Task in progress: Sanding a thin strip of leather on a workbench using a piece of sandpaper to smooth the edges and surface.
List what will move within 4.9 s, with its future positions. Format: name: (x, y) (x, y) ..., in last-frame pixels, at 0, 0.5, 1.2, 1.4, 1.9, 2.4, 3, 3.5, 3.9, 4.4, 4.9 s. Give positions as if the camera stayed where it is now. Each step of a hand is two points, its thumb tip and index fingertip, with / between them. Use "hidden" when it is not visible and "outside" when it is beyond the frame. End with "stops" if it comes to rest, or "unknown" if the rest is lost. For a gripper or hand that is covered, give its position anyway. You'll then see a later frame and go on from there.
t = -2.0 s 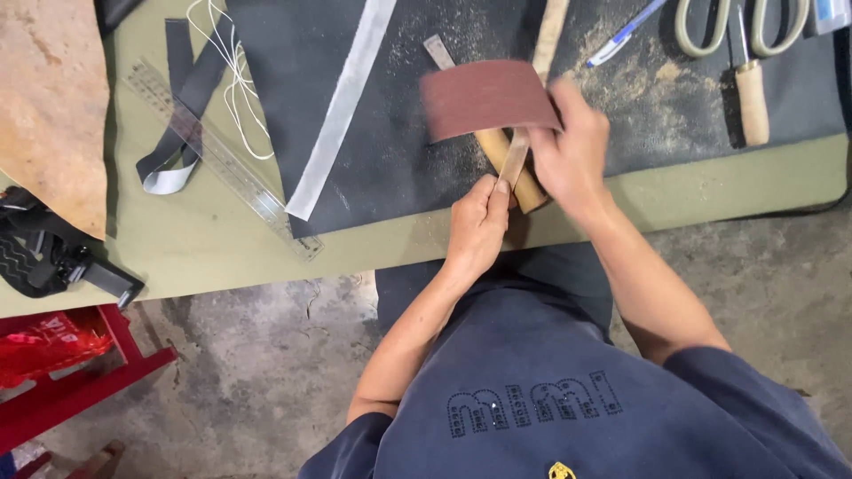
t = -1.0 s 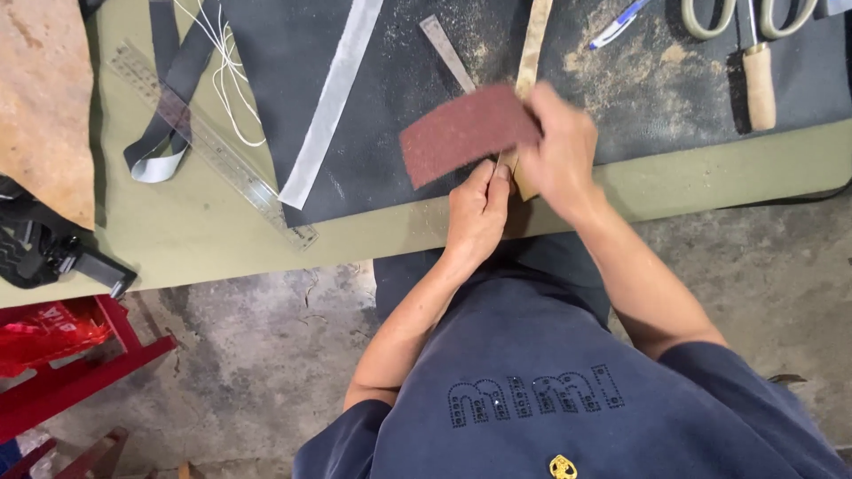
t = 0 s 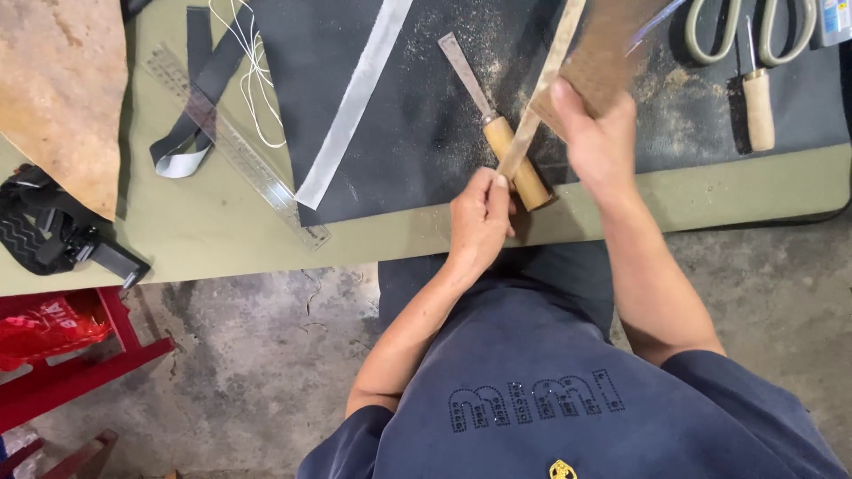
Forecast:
red sandpaper sheet with brown backing: (606, 56) (528, 305) (649, 236) (600, 190) (602, 84) (507, 114) (495, 62) (615, 51) (543, 88) (484, 136) (491, 109)
thin tan leather strip: (555, 56) (586, 151) (575, 278) (554, 265) (511, 278) (508, 276) (507, 270) (507, 265) (504, 266) (508, 272) (513, 271)
left hand: (500, 179)/(507, 200) (409, 157)/(424, 152) (537, 213)/(546, 183) (499, 188)/(521, 188) (512, 183)/(527, 204) (514, 184)/(517, 210) (510, 183)/(520, 207) (509, 183)/(524, 204) (504, 172)/(505, 196) (515, 173)/(513, 193) (516, 177)/(509, 201)
right hand: (553, 89)/(563, 67) (554, 177)/(560, 183) (569, 273)/(556, 270) (561, 213)/(569, 187) (529, 151)/(540, 143) (525, 142)/(537, 159) (526, 98)/(542, 111) (546, 108)/(550, 132) (518, 150)/(534, 166) (537, 128)/(539, 137) (540, 109)/(550, 126)

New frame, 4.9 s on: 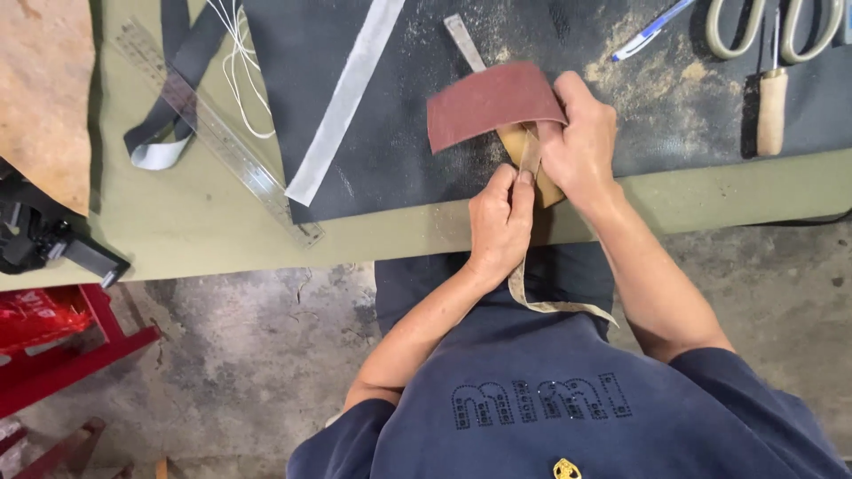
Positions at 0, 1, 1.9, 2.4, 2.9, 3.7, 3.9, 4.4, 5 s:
red sandpaper sheet with brown backing: (499, 102) (490, 111) (503, 113) (495, 119) (492, 84) (515, 107) (482, 101) (508, 99) (510, 121)
right hand: (551, 105)/(562, 124) (534, 131)/(552, 139) (542, 139)/(555, 152) (545, 138)/(557, 150) (529, 122)/(549, 131) (535, 145)/(556, 154) (538, 118)/(549, 133) (539, 144)/(557, 152) (543, 143)/(551, 146)

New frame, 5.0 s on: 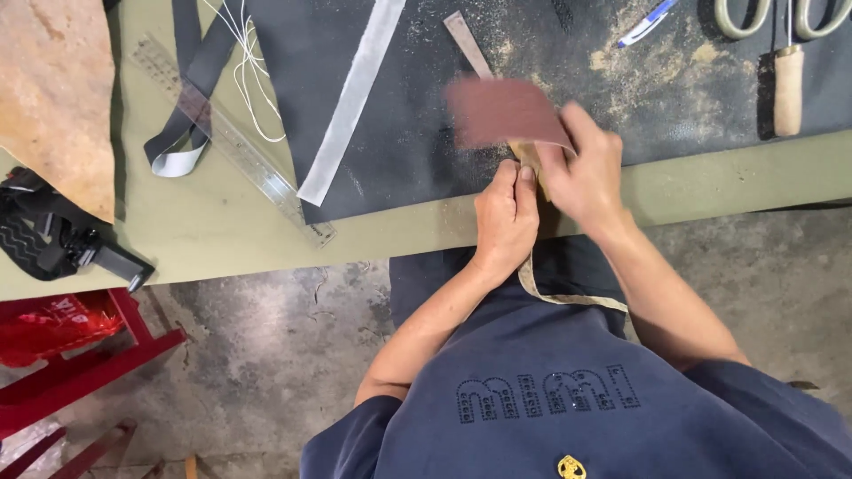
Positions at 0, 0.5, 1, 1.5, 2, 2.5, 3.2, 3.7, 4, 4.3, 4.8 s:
red sandpaper sheet with brown backing: (511, 113) (509, 96) (534, 112) (491, 99) (501, 95) (508, 142) (523, 117) (575, 57) (625, 85) (523, 126) (508, 112)
thin tan leather strip: (527, 273) (528, 277) (546, 267) (544, 258) (543, 260) (542, 258) (541, 259) (542, 247) (566, 247) (559, 249) (550, 247)
left hand: (524, 172)/(525, 191) (526, 178)/(527, 193) (539, 190)/(536, 209) (537, 191)/(536, 208) (536, 192)/(535, 211) (533, 190)/(534, 209) (534, 187)/(528, 209) (532, 179)/(525, 193) (540, 193)/(537, 216) (539, 187)/(536, 210) (533, 180)/(534, 208)
right hand: (546, 133)/(554, 135) (552, 99)/(564, 104) (551, 141)/(565, 147) (535, 125)/(556, 135) (546, 123)/(562, 131) (544, 158)/(560, 164) (547, 138)/(562, 153) (531, 104)/(533, 108) (577, 120)/(576, 116) (546, 146)/(559, 156) (532, 139)/(553, 147)

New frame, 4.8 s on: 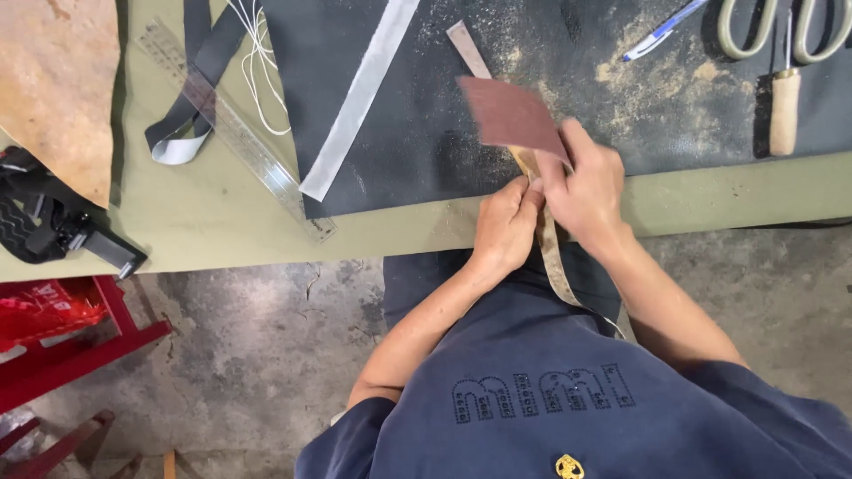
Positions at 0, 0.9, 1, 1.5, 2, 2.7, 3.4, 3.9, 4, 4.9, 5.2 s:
red sandpaper sheet with brown backing: (515, 117) (490, 109) (495, 91) (512, 139) (494, 130) (497, 143) (506, 137) (697, 50) (733, 68) (694, 110) (759, 52)
thin tan leather strip: (550, 253) (553, 256) (552, 255) (546, 255) (551, 251) (552, 254) (548, 253) (549, 238) (541, 232) (540, 222) (535, 221)
left hand: (537, 185)/(536, 213) (535, 184)/(534, 213) (536, 186)/(533, 213) (532, 181)/(531, 214) (533, 183)/(532, 212) (538, 184)/(533, 211) (532, 181)/(533, 206) (525, 175)/(534, 200) (515, 160)/(536, 179) (546, 167)/(553, 194) (557, 173)/(552, 208)
right hand: (538, 145)/(558, 155) (536, 136)/(555, 142) (535, 127)/(554, 136) (545, 152)/(563, 160) (541, 148)/(556, 150) (537, 150)/(555, 147) (540, 152)/(556, 153) (591, 102)/(606, 93) (579, 136)/(600, 123) (564, 149)/(579, 149) (629, 75)/(640, 64)

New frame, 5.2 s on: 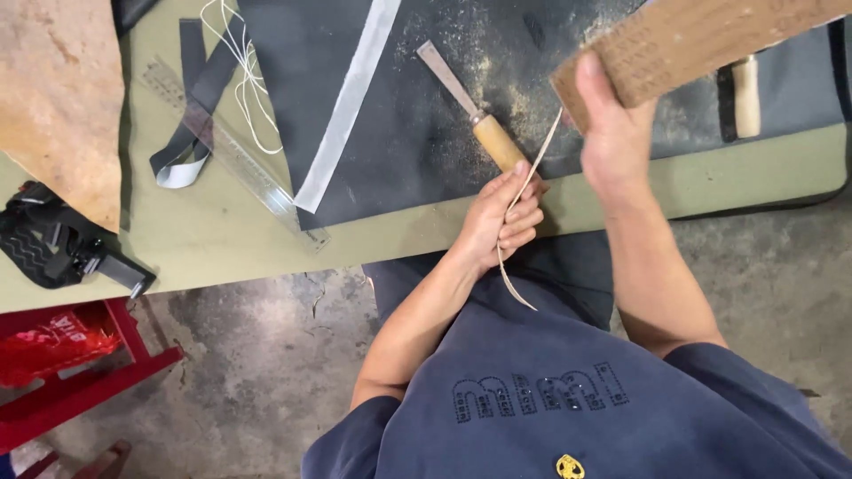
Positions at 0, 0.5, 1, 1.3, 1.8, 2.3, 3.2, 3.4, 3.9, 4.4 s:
red sandpaper sheet with brown backing: (692, 33) (584, 72) (598, 76) (483, 68) (522, 97) (490, 78) (477, 137) (497, 137) (567, 66) (525, 119)
thin tan leather strip: (510, 210) (532, 223) (518, 229) (516, 230) (514, 235) (518, 230) (515, 220) (513, 212) (522, 202) (518, 209)
left hand: (526, 163)/(525, 198) (540, 187)/(556, 192) (511, 179)/(527, 204) (512, 184)/(530, 209) (507, 185)/(521, 209) (517, 195)/(533, 216) (512, 180)/(533, 208) (511, 179)/(531, 207) (521, 195)/(542, 218) (518, 193)/(541, 220)
right hand: (578, 65)/(590, 55) (546, 78)/(560, 96) (530, 128)/(547, 130) (500, 113)/(517, 98) (506, 127)/(521, 128) (506, 102)/(516, 130) (524, 148)/(537, 153) (526, 155)/(541, 162) (534, 87)/(540, 109) (513, 149)/(531, 172)

